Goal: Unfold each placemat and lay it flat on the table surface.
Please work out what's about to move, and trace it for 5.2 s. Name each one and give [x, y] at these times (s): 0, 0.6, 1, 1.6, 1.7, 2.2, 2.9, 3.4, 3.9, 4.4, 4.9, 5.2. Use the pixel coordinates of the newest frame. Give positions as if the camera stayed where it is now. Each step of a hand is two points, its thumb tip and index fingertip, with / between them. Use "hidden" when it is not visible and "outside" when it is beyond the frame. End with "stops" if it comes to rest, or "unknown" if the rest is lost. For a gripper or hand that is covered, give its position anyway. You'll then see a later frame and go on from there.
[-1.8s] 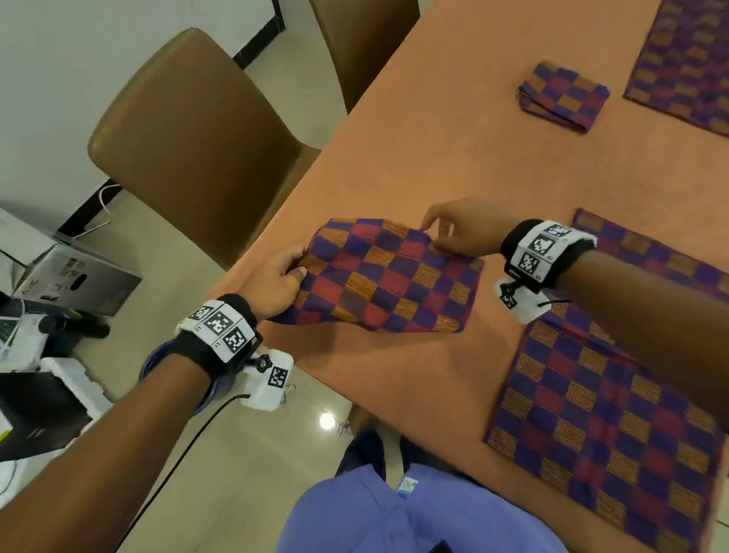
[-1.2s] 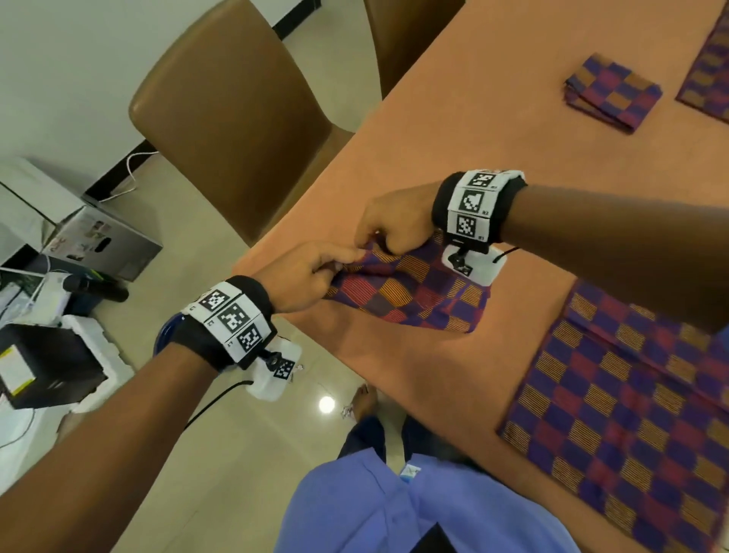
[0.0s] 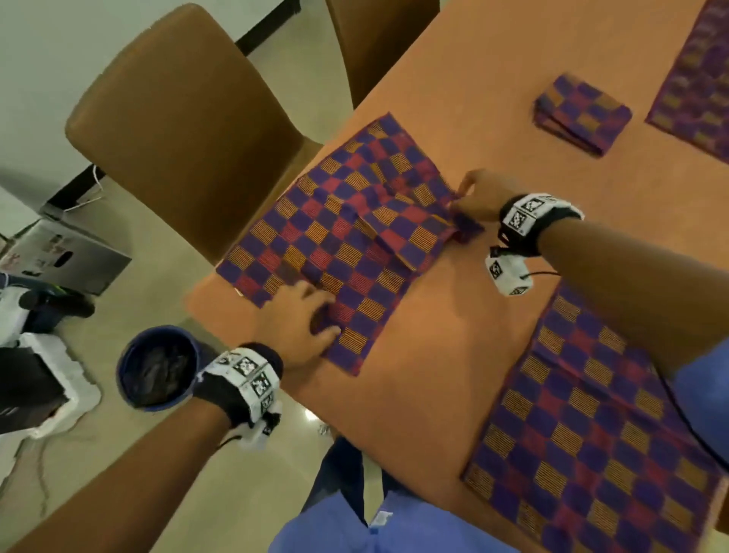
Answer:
purple checkered placemat: [347, 239] [348, 243] [373, 241] [376, 269] [379, 269] [372, 258] [396, 237] stops
left hand: [340, 330]/[332, 303] [360, 375]/[356, 334] [361, 376]/[357, 370] [340, 317]/[337, 287] [315, 285]/[308, 252] [285, 242]/[287, 215] [444, 365]/[455, 345] [597, 531]/[592, 504] outside outside outside outside
right hand: [448, 208]/[466, 207] [452, 233]/[475, 235] [502, 181]/[502, 168] [495, 221]/[506, 197] [495, 219]/[502, 198] [506, 215]/[507, 199] [546, 356]/[553, 340] outside outside outside outside outside

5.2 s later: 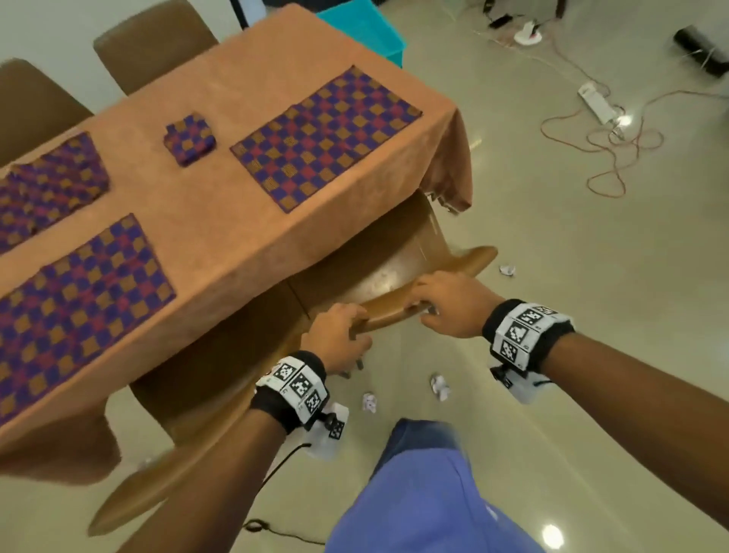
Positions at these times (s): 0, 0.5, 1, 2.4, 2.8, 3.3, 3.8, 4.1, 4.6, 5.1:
purple checkered placemat: [189, 139] [189, 139] [189, 139] [183, 132] [205, 87] [241, 45] [234, 22] [247, 29] [268, 47] [267, 43]
left hand: [372, 337]/[368, 319] [442, 258]/[425, 268] [398, 131]/[389, 137] [271, 152]/[240, 157] [260, 130]/[230, 142] [232, 25]/[237, 38] [258, 8]/[247, 1] [263, 11]/outside [245, 3]/[245, 9] [253, 18]/[256, 6]
right hand: [421, 316]/[408, 307] [480, 234]/[478, 236] [421, 113]/[417, 120] [196, 124]/[200, 126] [190, 44]/[187, 52] outside outside outside/[242, 9] [264, 8]/[235, 3] outside/[264, 8]

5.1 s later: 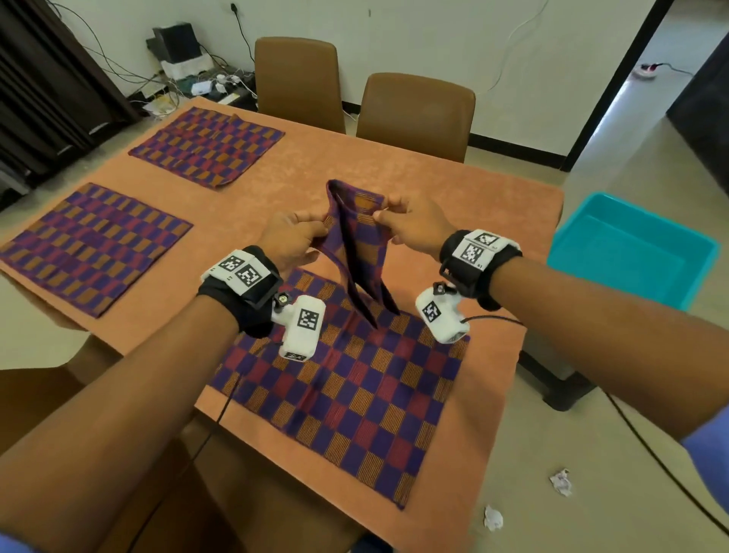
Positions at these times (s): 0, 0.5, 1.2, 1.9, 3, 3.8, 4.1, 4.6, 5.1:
purple checkered placemat: [358, 245] [330, 192] [298, 167] [377, 160] [446, 212] [424, 213] [410, 212] [376, 197] [394, 196]
left hand: [322, 231]/[332, 227] [254, 178]/[266, 180] [305, 219]/[307, 214] [396, 200]/[404, 196] [399, 225]/[394, 214] [369, 215]/[379, 191] [354, 212]/[358, 189] [328, 218]/[325, 193] [374, 218]/[376, 197]
right hand: [379, 213]/[376, 222] [389, 135]/[381, 137] [371, 156]/[363, 158] [469, 126]/[454, 128] [416, 195]/[408, 196] [406, 184]/[402, 181] [400, 158]/[393, 159] [373, 173]/[370, 155] [494, 212]/[512, 214]

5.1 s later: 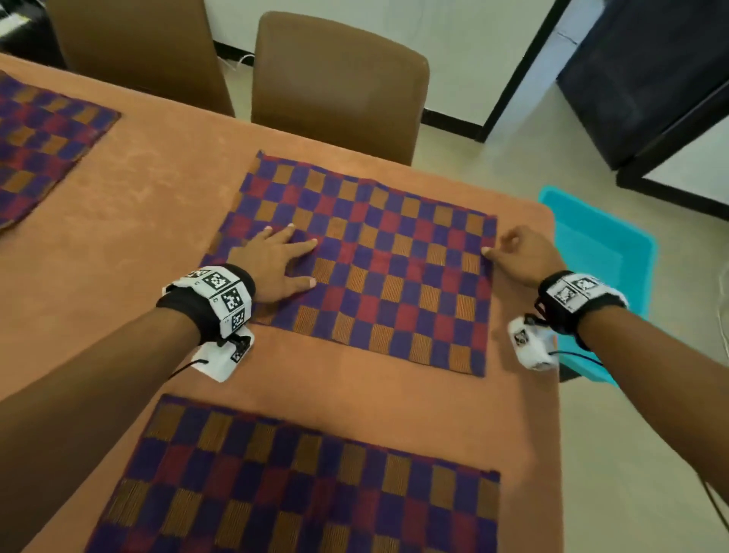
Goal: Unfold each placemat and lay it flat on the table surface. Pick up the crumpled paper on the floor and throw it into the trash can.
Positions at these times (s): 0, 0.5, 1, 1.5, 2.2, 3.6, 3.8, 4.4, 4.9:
purple checkered placemat: [359, 260] [379, 260] [422, 287] [600, 374] hidden hidden hidden hidden hidden
crumpled purple-printed paper: hidden hidden [523, 479] [523, 479] [523, 479] outside outside outside outside
left hand: [320, 283]/[313, 239] [329, 276]/[324, 225] [398, 362]/[391, 324] [658, 549]/[624, 512] outside outside outside outside outside
right hand: [484, 250]/[503, 249] [491, 227]/[499, 241] [472, 340]/[464, 313] [649, 465]/[631, 452] outside/[583, 546] outside outside outside outside

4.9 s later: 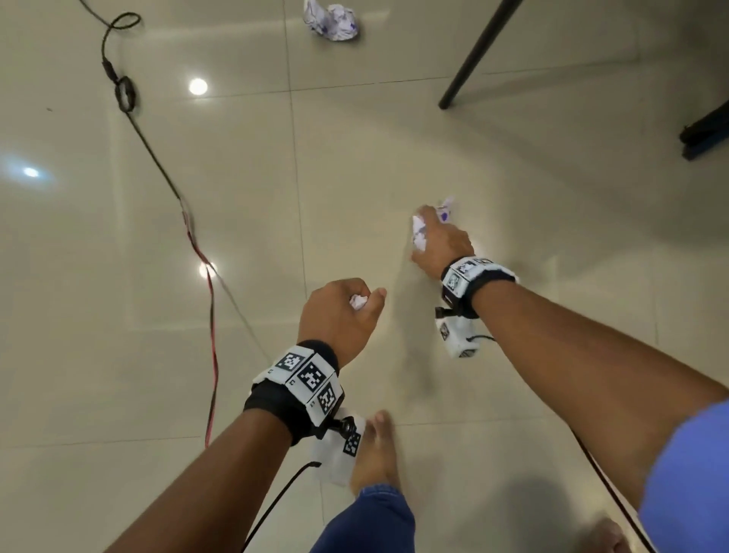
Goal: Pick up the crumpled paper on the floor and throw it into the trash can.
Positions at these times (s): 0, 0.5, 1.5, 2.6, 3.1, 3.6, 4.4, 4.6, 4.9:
crumpled white paper: [358, 301] [151, 223] outside outside hidden outside outside outside outside
crumpled purple-printed paper: [419, 233] [438, 231] [329, 21] outside outside outside outside outside outside
crumpled purple-printed paper: [331, 19] [331, 19] [324, 7] hidden hidden hidden hidden hidden hidden
left hand: [380, 287]/[364, 313] [202, 200]/[171, 248] outside outside unknown
right hand: [418, 252]/[422, 219] [413, 232]/[429, 222] outside outside outside outside outside outside outside

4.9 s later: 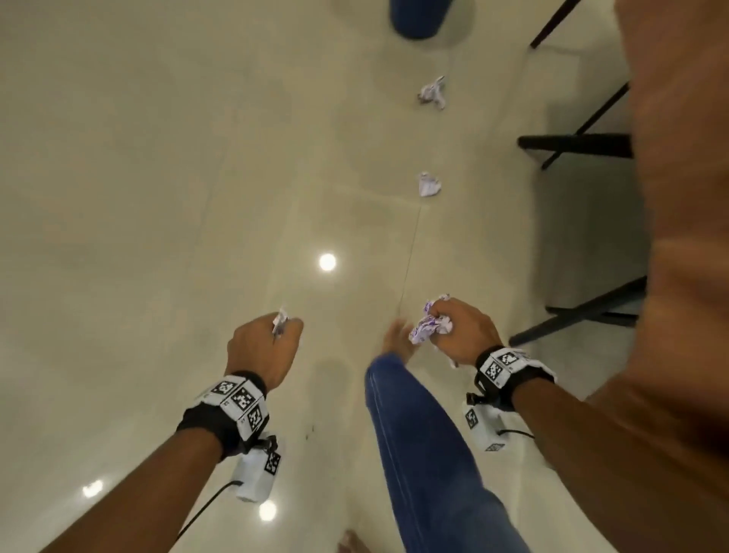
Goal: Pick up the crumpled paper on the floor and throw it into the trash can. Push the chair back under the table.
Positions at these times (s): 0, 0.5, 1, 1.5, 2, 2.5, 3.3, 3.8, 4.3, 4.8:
crumpled white paper: [279, 323] [386, 152] [420, 116] [412, 92] outside outside outside stops
crumpled purple-printed paper: [431, 325] [435, 229] [410, 198] [416, 180] outside outside stops
crumpled white paper: [433, 92] [433, 92] [437, 94] [423, 69] hidden hidden hidden hidden hidden hidden
left hand: [296, 313]/[293, 346] [413, 126]/[406, 117] [433, 109]/[444, 72] [428, 70]/[413, 73] outside outside outside outside outside unknown
right hand: [431, 332]/[428, 322] [441, 204]/[445, 207] [416, 190]/[419, 179] [424, 144]/[428, 145] outside outside outside outside outside outside

